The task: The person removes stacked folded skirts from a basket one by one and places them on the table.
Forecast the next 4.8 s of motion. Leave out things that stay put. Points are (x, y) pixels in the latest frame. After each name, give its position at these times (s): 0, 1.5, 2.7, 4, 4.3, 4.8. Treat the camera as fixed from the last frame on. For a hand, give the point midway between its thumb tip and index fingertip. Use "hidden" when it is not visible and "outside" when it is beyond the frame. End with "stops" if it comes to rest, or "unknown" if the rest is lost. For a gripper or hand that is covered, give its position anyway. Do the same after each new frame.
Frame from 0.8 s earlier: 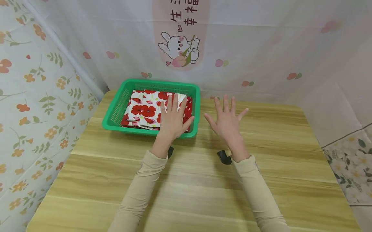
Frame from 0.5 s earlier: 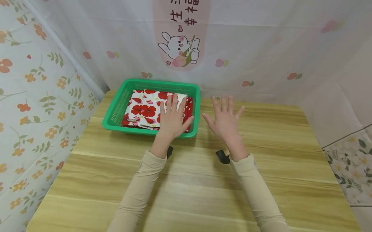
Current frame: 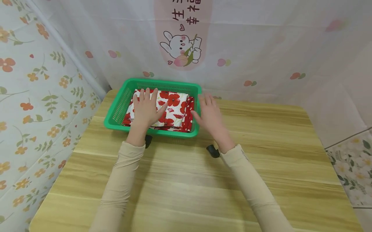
white skirt with red flowers: (159, 108) (159, 108) (158, 107) (179, 97) (189, 98) (204, 99)
left hand: (163, 97) (137, 110) (135, 105) (155, 94) (164, 95) (180, 98)
right hand: (197, 103) (182, 106) (176, 107) (203, 92) (213, 93) (230, 95)

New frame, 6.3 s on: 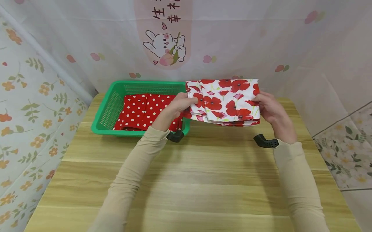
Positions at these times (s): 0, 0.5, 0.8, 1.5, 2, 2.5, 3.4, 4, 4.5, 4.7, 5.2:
white skirt with red flowers: (223, 101) (227, 106) (228, 110) (228, 116) (228, 118) (227, 120) (224, 120) stops
left hand: (199, 100) (203, 104) (206, 108) (211, 118) (210, 120) (208, 122) (204, 123) (204, 119) (214, 115) (218, 114) (214, 106)
right hand: (252, 94) (256, 99) (256, 104) (254, 110) (254, 115) (252, 118) (251, 122) (252, 119) (249, 112) (246, 110) (237, 106)

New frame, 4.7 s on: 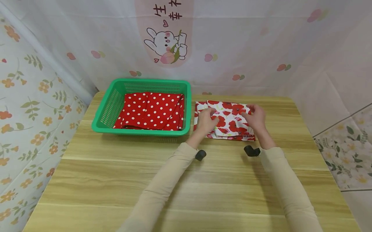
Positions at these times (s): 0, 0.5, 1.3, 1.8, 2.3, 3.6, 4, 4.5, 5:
left hand: (219, 113) (215, 105) (190, 99) (176, 99) (160, 100) (129, 109) (127, 110) (126, 113) (127, 116)
right hand: (247, 110) (239, 106) (225, 103) (213, 104) (197, 103) (175, 103) (174, 104) (171, 106) (170, 109)

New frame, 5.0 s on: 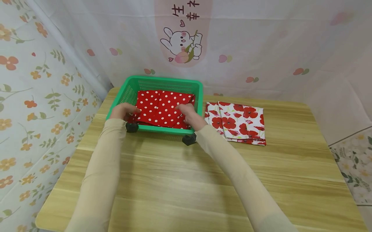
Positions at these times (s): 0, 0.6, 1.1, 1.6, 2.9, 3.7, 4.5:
red polka dot skirt: (163, 110) (163, 110) (163, 109) (162, 109) (161, 107) (158, 99) (152, 103)
left hand: (140, 113) (140, 110) (141, 108) (141, 108) (144, 104) (140, 93) (131, 94)
right hand: (181, 108) (182, 106) (184, 106) (179, 108) (181, 110) (180, 98) (177, 100)

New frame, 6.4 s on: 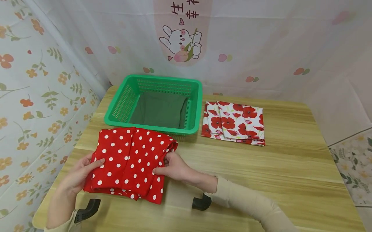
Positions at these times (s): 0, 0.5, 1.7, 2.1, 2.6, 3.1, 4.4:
red polka dot skirt: (130, 162) (134, 168) (141, 167) stops
right hand: (155, 167) (155, 172) (163, 171) (164, 172) (172, 161) (172, 131) (178, 99)

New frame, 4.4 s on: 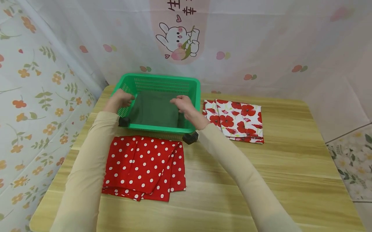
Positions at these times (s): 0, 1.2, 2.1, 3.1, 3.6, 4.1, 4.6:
dark green skirt: (156, 109) (156, 109) (157, 109) (155, 107) (154, 103) (156, 101) (165, 105)
left hand: (132, 97) (133, 103) (138, 107) (140, 100) (139, 95) (140, 91) (147, 100)
right hand: (176, 98) (179, 102) (177, 109) (172, 107) (174, 102) (180, 96) (192, 105)

